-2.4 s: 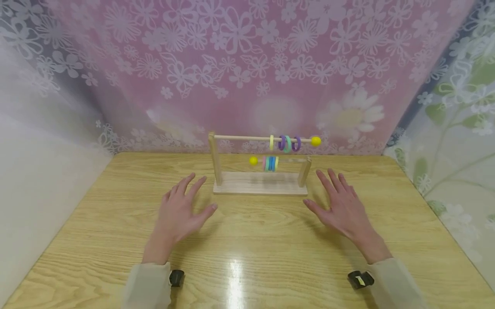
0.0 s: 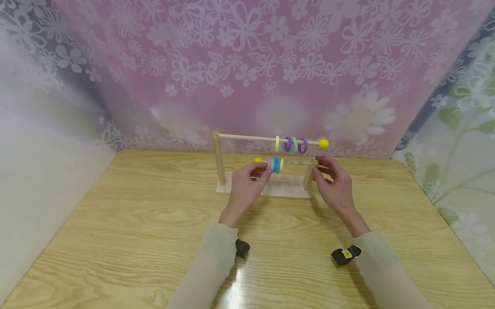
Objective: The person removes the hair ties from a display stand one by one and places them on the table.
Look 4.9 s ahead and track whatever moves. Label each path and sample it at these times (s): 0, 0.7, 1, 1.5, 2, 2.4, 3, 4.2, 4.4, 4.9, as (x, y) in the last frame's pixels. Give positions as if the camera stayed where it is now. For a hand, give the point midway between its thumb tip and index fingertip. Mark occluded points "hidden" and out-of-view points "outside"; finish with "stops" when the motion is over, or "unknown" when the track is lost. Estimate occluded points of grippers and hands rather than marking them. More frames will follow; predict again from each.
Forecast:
pink hair tie: (269, 164) (267, 162) (268, 163) (268, 163) (265, 164) (261, 163) (258, 161) (252, 160) (249, 161) (248, 163)
left hand: (276, 168) (275, 169) (275, 168) (276, 169) (273, 169) (268, 168) (263, 166) (256, 164) (254, 165) (252, 167)

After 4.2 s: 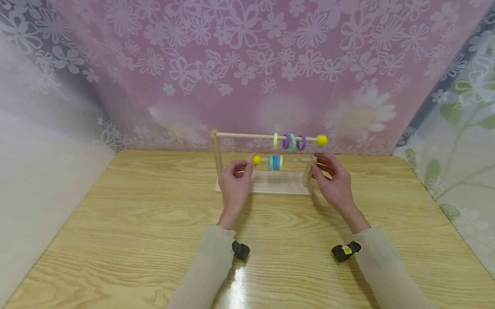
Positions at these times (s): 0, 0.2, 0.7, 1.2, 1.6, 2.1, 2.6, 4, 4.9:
pink hair tie: (251, 159) (249, 160) (247, 162) (244, 165) (244, 168) (244, 174) (245, 181) (246, 198) (241, 204)
left hand: (255, 163) (254, 164) (252, 166) (246, 167) (245, 168) (245, 172) (245, 178) (247, 195) (245, 199)

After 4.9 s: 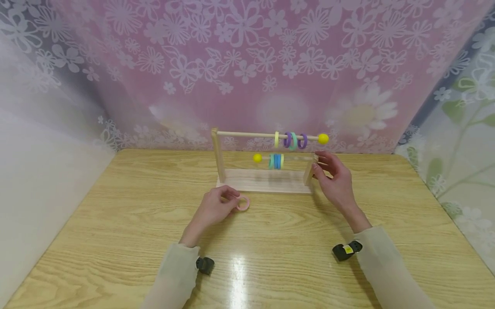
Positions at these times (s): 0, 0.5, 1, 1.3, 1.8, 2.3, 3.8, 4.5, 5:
left hand: (245, 199) (245, 200) (244, 196) (247, 188) (261, 177) (269, 171) (279, 167) (274, 166) (270, 165)

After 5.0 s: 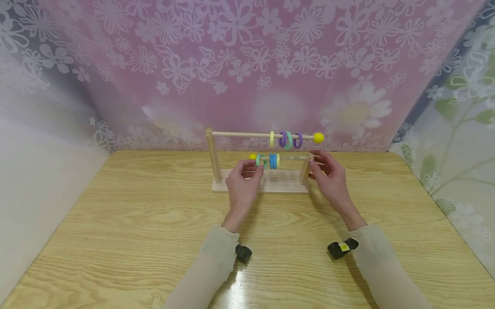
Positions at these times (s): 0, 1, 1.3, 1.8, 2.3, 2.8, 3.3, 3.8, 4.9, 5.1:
mint green hair tie: (258, 160) (252, 158) (246, 158) (242, 161) (243, 167) (245, 172) (248, 178) (250, 184) (255, 197) (256, 200)
left hand: (266, 165) (256, 162) (250, 161) (244, 163) (245, 167) (245, 170) (249, 175) (252, 180) (257, 193) (257, 195)

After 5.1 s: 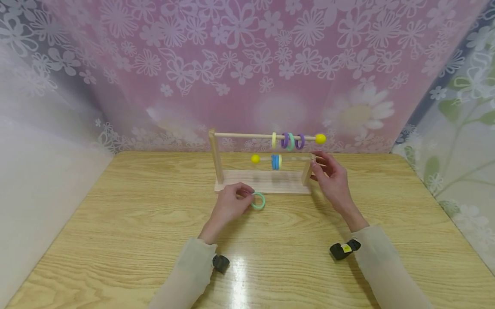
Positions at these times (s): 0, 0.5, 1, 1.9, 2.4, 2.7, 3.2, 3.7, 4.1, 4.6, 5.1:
left hand: (259, 195) (259, 197) (259, 197) (262, 185) (268, 175) (274, 172) (281, 167) (282, 166) (281, 169) (275, 165) (272, 163)

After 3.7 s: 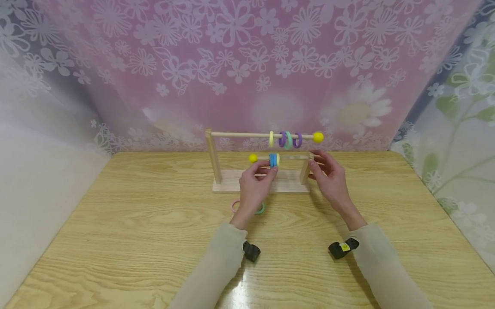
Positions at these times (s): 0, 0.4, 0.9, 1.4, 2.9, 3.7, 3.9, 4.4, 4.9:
blue hair tie: (271, 160) (271, 161) (267, 160) (262, 158) (254, 156) (245, 158) (242, 160) (243, 166) (252, 174)
left hand: (280, 165) (278, 168) (273, 164) (269, 163) (259, 160) (250, 163) (248, 164) (248, 170) (256, 176)

